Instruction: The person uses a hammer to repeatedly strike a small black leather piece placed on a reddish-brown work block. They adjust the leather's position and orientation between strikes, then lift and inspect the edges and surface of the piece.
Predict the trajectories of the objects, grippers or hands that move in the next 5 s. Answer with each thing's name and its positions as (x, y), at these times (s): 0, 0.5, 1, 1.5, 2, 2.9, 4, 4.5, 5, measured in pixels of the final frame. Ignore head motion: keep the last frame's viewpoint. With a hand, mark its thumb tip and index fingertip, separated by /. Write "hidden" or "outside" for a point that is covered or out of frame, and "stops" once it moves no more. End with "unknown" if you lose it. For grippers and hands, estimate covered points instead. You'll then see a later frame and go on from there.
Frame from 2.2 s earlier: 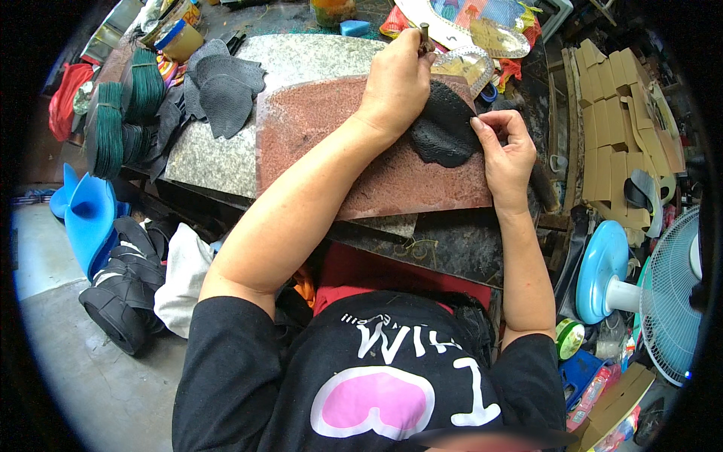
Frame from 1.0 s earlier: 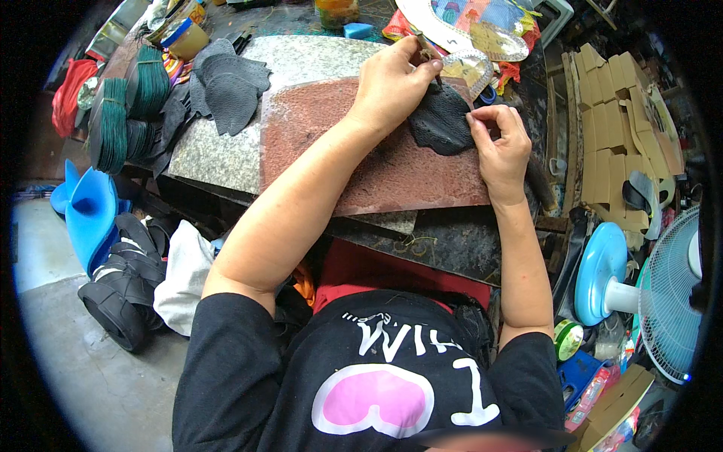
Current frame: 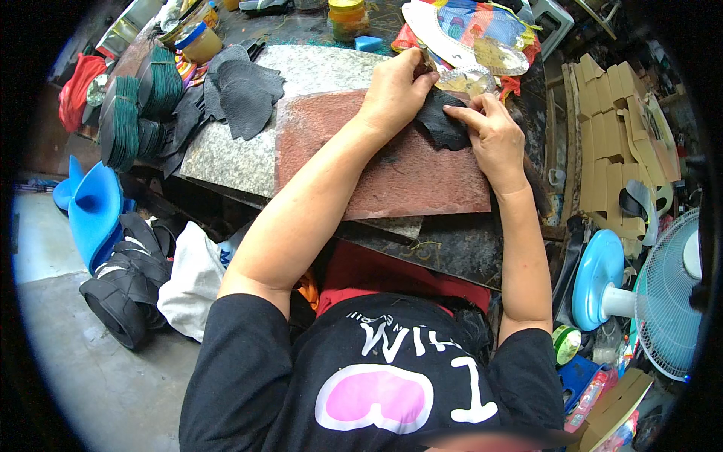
black leather piece with punched holes: (443, 121) (451, 122) (449, 123) (444, 125) (459, 137) stops
metal hole punch: (427, 61) (424, 62) (419, 55) (417, 64) (447, 71) (421, 62) (428, 65) (467, 78) (435, 68)
claw hammer with wooden handle: (539, 192) (539, 192) (539, 192) (539, 192) (515, 145) (498, 131) (497, 124) (530, 108) (527, 121)
left hand: (435, 75)/(424, 63) (434, 77)/(421, 67) (430, 72)/(420, 63) (433, 76)/(431, 73) (447, 83)/(441, 73) (433, 71)/(431, 68) (439, 72)/(437, 69) (460, 88)/(456, 79) (443, 76)/(435, 73)
right hand: (468, 119)/(452, 109) (467, 117)/(453, 107) (462, 123)/(451, 111) (468, 125)/(453, 110) (527, 173)/(537, 156) (507, 156)/(513, 128) (505, 149)/(511, 124) (555, 139)/(564, 105) (526, 150)/(534, 125)

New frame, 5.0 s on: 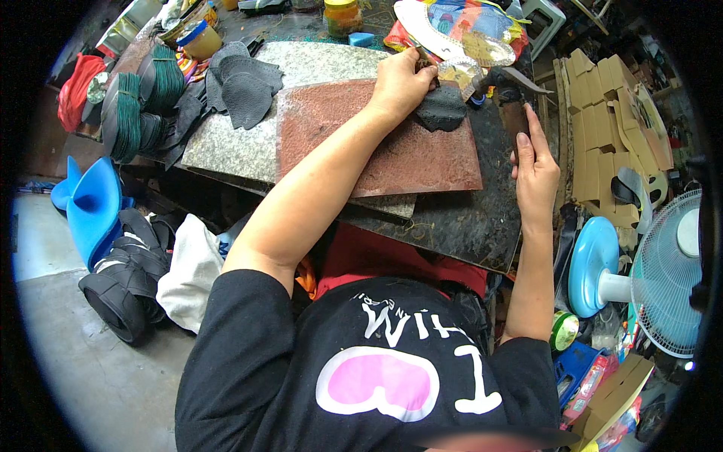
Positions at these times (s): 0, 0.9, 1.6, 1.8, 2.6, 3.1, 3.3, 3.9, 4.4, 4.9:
metal hole punch: (425, 61) (461, 69) (436, 62) (463, 72) (456, 69) (433, 56) (442, 62) (469, 70) (433, 53) (371, 33)
claw hammer with wooden handle: (511, 104) (512, 90) (554, 85) (515, 94) (641, 151) (492, 120) (494, 118) (573, 98) (507, 140) hidden
left hand: (433, 68)/(426, 66) (453, 80)/(450, 73) (444, 73)/(437, 67) (454, 78)/(454, 71) (458, 79)/(455, 70) (442, 65)/(439, 63) (449, 73)/(443, 65) (464, 78)/(463, 74) (442, 57)/(441, 59) (387, 41)/(384, 42)
right hand: (514, 134)/(520, 111) (534, 117)/(535, 94) (564, 129)/(572, 97) (534, 129)/(544, 99) (622, 142)/(623, 112) (502, 149)/(507, 125) (510, 147)/(514, 124) (578, 141)/(585, 114) (515, 168)/(521, 144) (466, 100)/(475, 90)

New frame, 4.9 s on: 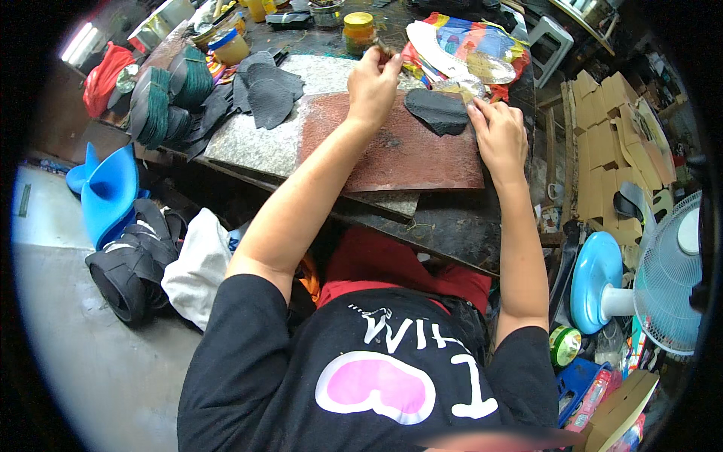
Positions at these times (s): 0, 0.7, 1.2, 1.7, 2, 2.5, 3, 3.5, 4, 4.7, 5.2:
black leather piece with punched holes: (437, 112) (474, 103) (445, 100) (444, 102) (448, 102) (432, 116) (436, 119) (430, 115) (404, 113) (417, 131) (425, 145)
metal hole punch: (384, 51) (421, 80) (426, 77) (435, 83) (428, 79) (404, 76) (382, 74) (363, 74) (353, 81) stops
left hand: (397, 58)/(395, 59) (431, 87)/(435, 83) (443, 90)/(446, 85) (449, 98)/(447, 96) (441, 92)/(439, 91) (418, 94)/(414, 92) (353, 68)/(350, 66) (357, 75)/(350, 73) (425, 113)/(428, 94) (418, 116)/(423, 116) (428, 119)/(432, 125)
right hand: (467, 113)/(476, 105) (483, 100)/(487, 95) (477, 101)/(477, 98) (475, 102)/(477, 107) (472, 104)/(478, 109) (459, 114)/(466, 114) (467, 117)/(473, 117) (465, 118)/(471, 112) (464, 114)/(462, 110) (457, 113)/(453, 122) (460, 113)/(454, 125)

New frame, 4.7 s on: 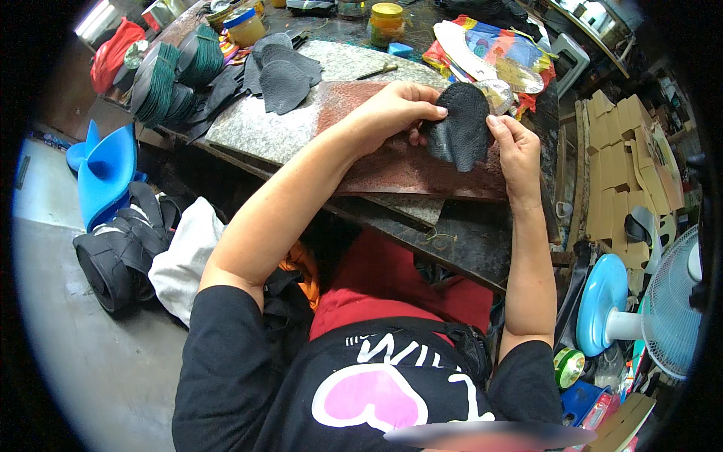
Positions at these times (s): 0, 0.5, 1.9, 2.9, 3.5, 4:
black leather piece with punched holes: (460, 127) (468, 145) (484, 143) (476, 147) stops
left hand: (448, 115)/(452, 116) (460, 119)/(461, 127) (462, 135)/(461, 135) (460, 131)/(461, 135) (460, 127)/(462, 129) (461, 125)/(460, 127)
right hand: (488, 117)/(482, 126) (492, 117)/(484, 130) (509, 112)/(512, 110) (499, 113)/(502, 112) (495, 113)/(496, 112) (490, 115)/(490, 115)

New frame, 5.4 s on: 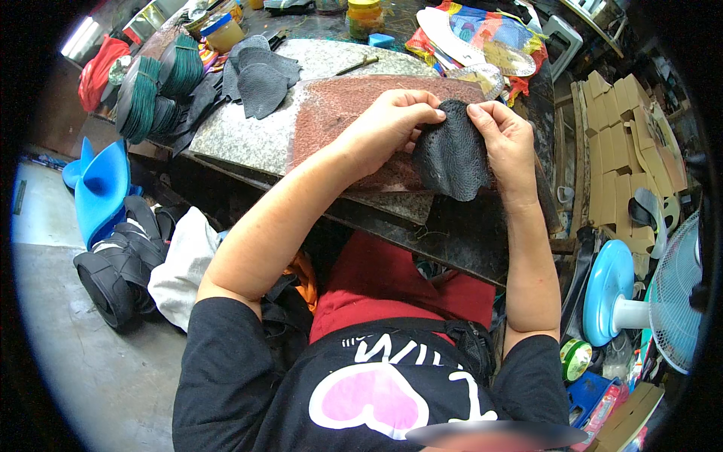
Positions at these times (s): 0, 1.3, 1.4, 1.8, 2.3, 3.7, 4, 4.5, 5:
black leather piece with punched holes: (453, 151) (458, 159) (457, 160) (461, 161) (460, 155) (457, 150) (456, 151) (456, 150) (449, 137)
left hand: (447, 114)/(446, 116) (446, 115)/(446, 118) (444, 114)/(446, 117) (445, 114)/(448, 120) (445, 113)/(447, 115) (443, 111)/(446, 112) (444, 111)/(447, 112) (446, 116)/(448, 118) (438, 104)/(439, 103)
right hand: (468, 106)/(462, 113) (465, 115)/(463, 128) (466, 115)/(461, 128) (467, 110)/(465, 133) (470, 115)/(469, 131) (469, 122)/(469, 130) (471, 122)/(470, 131) (474, 117)/(469, 127) (479, 129)/(473, 129)

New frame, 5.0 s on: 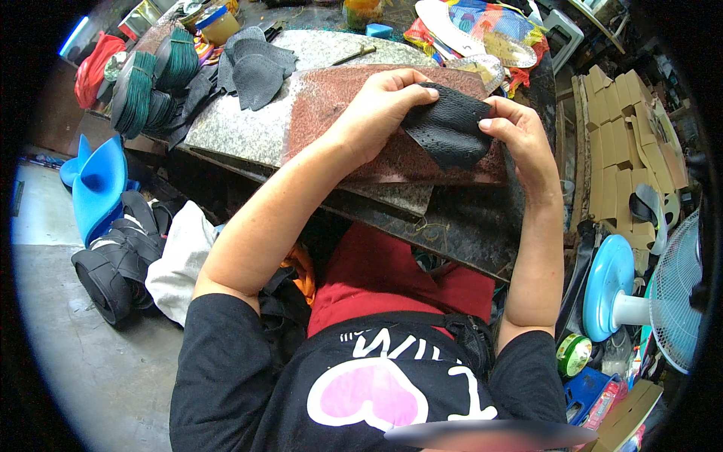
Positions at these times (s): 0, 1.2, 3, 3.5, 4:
black leather piece with punched holes: (448, 125) (353, 98) stops
plain black leather piece: (259, 79) (259, 79) (431, 132) (450, 136) (456, 142)
left hand: (437, 93)/(438, 93) (263, 88)/(240, 84) (415, 113)/(412, 96) (432, 118)/(434, 99) (419, 140)/(426, 112)
right hand: (479, 119)/(473, 120) (485, 108)/(484, 115) (480, 105)/(475, 102) (484, 108)/(486, 101) (486, 107)/(487, 100)

